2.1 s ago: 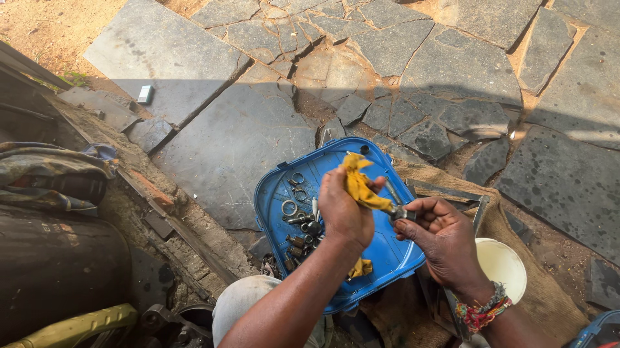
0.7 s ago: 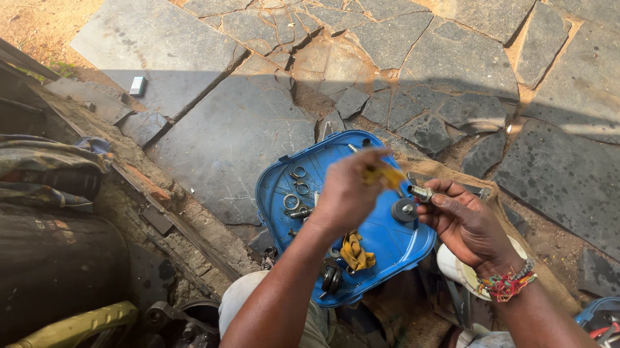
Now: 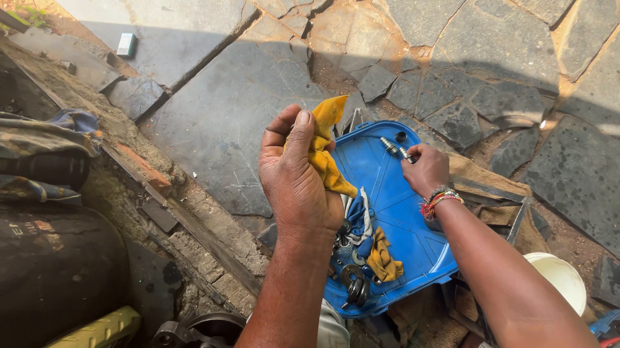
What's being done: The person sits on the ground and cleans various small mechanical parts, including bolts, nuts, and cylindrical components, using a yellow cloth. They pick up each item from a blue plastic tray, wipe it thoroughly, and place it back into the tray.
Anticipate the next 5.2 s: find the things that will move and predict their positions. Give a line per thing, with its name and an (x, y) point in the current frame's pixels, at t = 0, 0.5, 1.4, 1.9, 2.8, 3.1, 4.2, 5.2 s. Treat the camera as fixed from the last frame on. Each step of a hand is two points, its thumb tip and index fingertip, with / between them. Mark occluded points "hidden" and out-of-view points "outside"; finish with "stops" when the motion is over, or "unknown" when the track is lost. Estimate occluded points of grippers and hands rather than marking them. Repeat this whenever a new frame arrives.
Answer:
yellow wiping cloth: (325, 143) (311, 146) (316, 147) (313, 148) (328, 148) (354, 152) (508, 247) (500, 222)
left hand: (302, 116)/(296, 110) (288, 114)/(280, 107) (308, 127)/(284, 105) (301, 127)/(281, 104) (319, 134)/(301, 111) (346, 136)/(326, 112) (492, 218)/(498, 204) (505, 220)/(498, 212)
right hand: (405, 160)/(410, 152) (393, 164)/(397, 155) (315, 219)/(330, 198) (331, 217)/(346, 204) (355, 192)/(356, 188) (341, 202)/(348, 183) (518, 229)/(506, 219) (513, 226)/(515, 211)

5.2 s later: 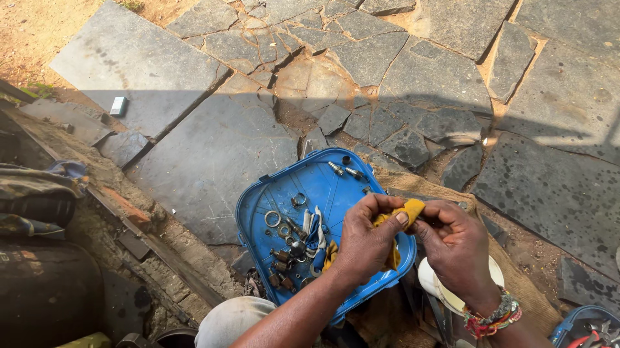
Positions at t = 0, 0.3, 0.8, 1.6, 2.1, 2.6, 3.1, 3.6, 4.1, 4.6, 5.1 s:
yellow wiping cloth: (405, 220) (399, 228) (399, 248) (397, 224) (400, 247) (420, 230) (416, 242) (412, 220) (412, 240) (456, 208) (426, 237)
metal hose clamp: hidden hidden (418, 218) (413, 216) (410, 215) (412, 220) (418, 226) (411, 221) (404, 216) (394, 204) (409, 229)
left hand: (404, 217)/(402, 212) (399, 214)/(400, 212) (405, 220)/(402, 217) (388, 207)/(400, 214) (408, 223)/(411, 220) (421, 239)/(424, 241) (413, 236)/(422, 232) (413, 235)/(410, 223) (415, 230)/(410, 204) (396, 215)/(389, 203) (417, 255)/(418, 217)
right hand: (416, 223)/(417, 212) (407, 236)/(414, 224) (425, 230)/(428, 212) (394, 249)/(395, 230) (426, 225)/(415, 211) (417, 238)/(410, 216) (425, 245)/(415, 220) (433, 216)/(411, 208) (419, 224)/(404, 203) (470, 216)/(466, 193) (423, 243)/(431, 224)

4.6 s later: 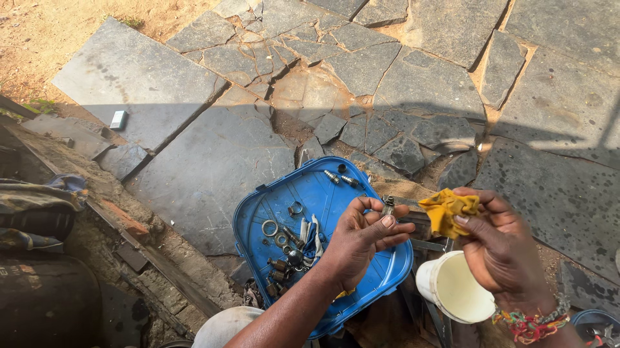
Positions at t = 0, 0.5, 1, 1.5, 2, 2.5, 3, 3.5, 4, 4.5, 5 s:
yellow wiping cloth: (449, 210) (420, 239) (410, 253) (448, 212) (420, 243) (432, 233) (442, 218) (405, 240) (418, 239) (394, 250) (404, 229)
metal hose clamp: (387, 208) (406, 223) (408, 233) hidden hidden (477, 208) (427, 198) (406, 201) (388, 206) (361, 208) (317, 208)
left hand: (389, 218)/(382, 207) (410, 257)/(411, 220) (409, 268)/(414, 231) (389, 234)/(397, 206) (399, 247)/(403, 217) (380, 215)/(393, 214) (380, 214)/(395, 213) (381, 215)/(390, 214) (386, 219)/(392, 212) (371, 212)/(379, 210) (363, 194)/(365, 191)
right hand: (462, 217)/(458, 195) (417, 245)/(424, 226) (404, 250)/(403, 239) (445, 233)/(452, 202) (407, 244)/(409, 235) (424, 241)/(423, 220) (428, 223)/(434, 207) (391, 245)/(399, 231) (407, 232)/(411, 223) (380, 242)/(388, 235) (391, 208)/(389, 203)

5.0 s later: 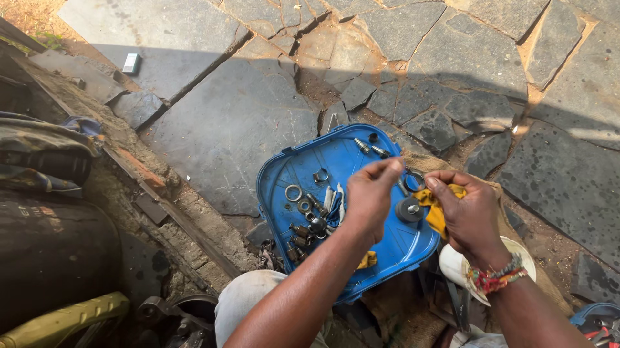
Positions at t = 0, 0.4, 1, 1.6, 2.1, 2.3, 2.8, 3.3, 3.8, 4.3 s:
yellow wiping cloth: (438, 206) (407, 186) (415, 175) (354, 153) (327, 154) hidden hidden hidden (328, 155) (333, 164)
metal hose clamp: (413, 181) hidden hidden (343, 145) stops
left hand: (397, 166)/(398, 162) (311, 108)/(319, 107) (261, 98)/(278, 95) (231, 97)/(248, 92) (225, 97)/(246, 90) (230, 100)/(249, 94) (228, 99)/(246, 93) (221, 96)/(239, 88) (219, 95)/(238, 88) (229, 95)/(249, 90)
right hand: (427, 183)/(424, 178) (400, 165)/(402, 166) (402, 176)/(414, 173) (342, 155)/(351, 142) (331, 166)/(327, 159) (315, 177)/(315, 175) (294, 173)/(295, 164) (291, 165)/(291, 158) (330, 161)/(327, 155) (310, 172)/(313, 166)

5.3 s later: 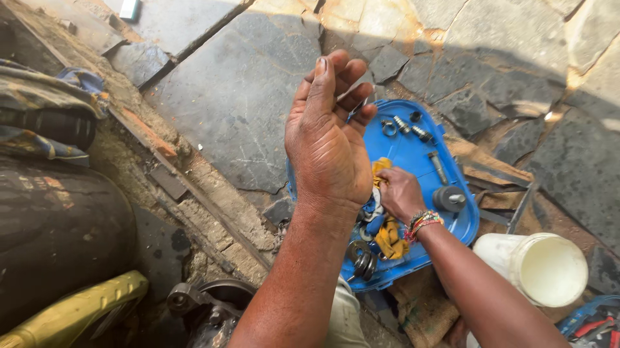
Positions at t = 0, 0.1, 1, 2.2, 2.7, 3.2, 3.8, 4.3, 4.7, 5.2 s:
yellow wiping cloth: (381, 170) hidden hidden (553, 216) (529, 191) (532, 192) (531, 191) (564, 199) (555, 182) (538, 184)
metal hose clamp: hidden hidden hidden (554, 192) (545, 187) (546, 200) (548, 182) (547, 183) (556, 180) (566, 177)
left hand: (319, 69)/(338, 61) (318, 69)/(336, 60) (312, 68)/(331, 56) (559, 212)/(560, 150) (530, 212)/(512, 162) (558, 216)/(526, 187) (538, 197)/(530, 181) (522, 190)/(515, 172) (554, 224)/(561, 172) (527, 185)/(525, 187)
right hand: (380, 181)/(379, 175) (374, 182)/(370, 179) (319, 198)/(324, 177) (581, 183)/(544, 176) (523, 189)/(516, 182) (560, 170)/(537, 173) (528, 191)/(518, 176) (569, 189)/(575, 177) (554, 175)/(540, 166) (562, 168)/(533, 159)

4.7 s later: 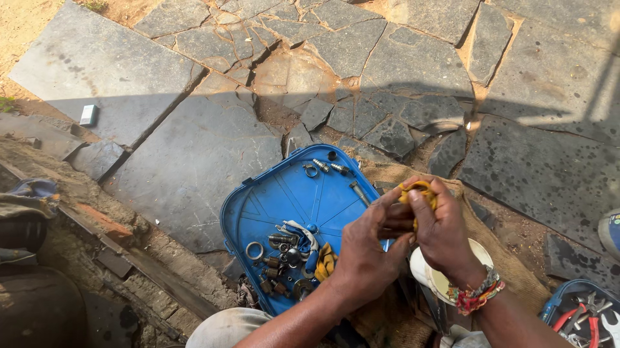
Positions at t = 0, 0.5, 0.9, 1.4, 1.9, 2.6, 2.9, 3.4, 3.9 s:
yellow wiping cloth: (418, 197) (403, 202) (390, 214) (388, 218) (385, 224) (382, 218) (381, 218) (391, 206) (389, 202)
metal hose clamp: (398, 197) (410, 193) (381, 202) (373, 203) (376, 205) (380, 209) (379, 216) (393, 204) (383, 203)
left hand: (406, 234)/(396, 190) (387, 204)/(390, 206) (379, 210)/(378, 193) (373, 211)/(379, 197) (388, 210)/(385, 215) (367, 209)/(375, 209) (366, 196)/(376, 202) (384, 220)/(377, 195) (389, 213)/(382, 214)
right hand: (414, 192)/(407, 186) (419, 185)/(402, 180) (390, 221)/(380, 189) (385, 218)/(384, 195) (392, 212)/(382, 209) (385, 219)/(392, 214) (385, 219)/(387, 212) (399, 204)/(398, 203) (398, 218)/(395, 201)

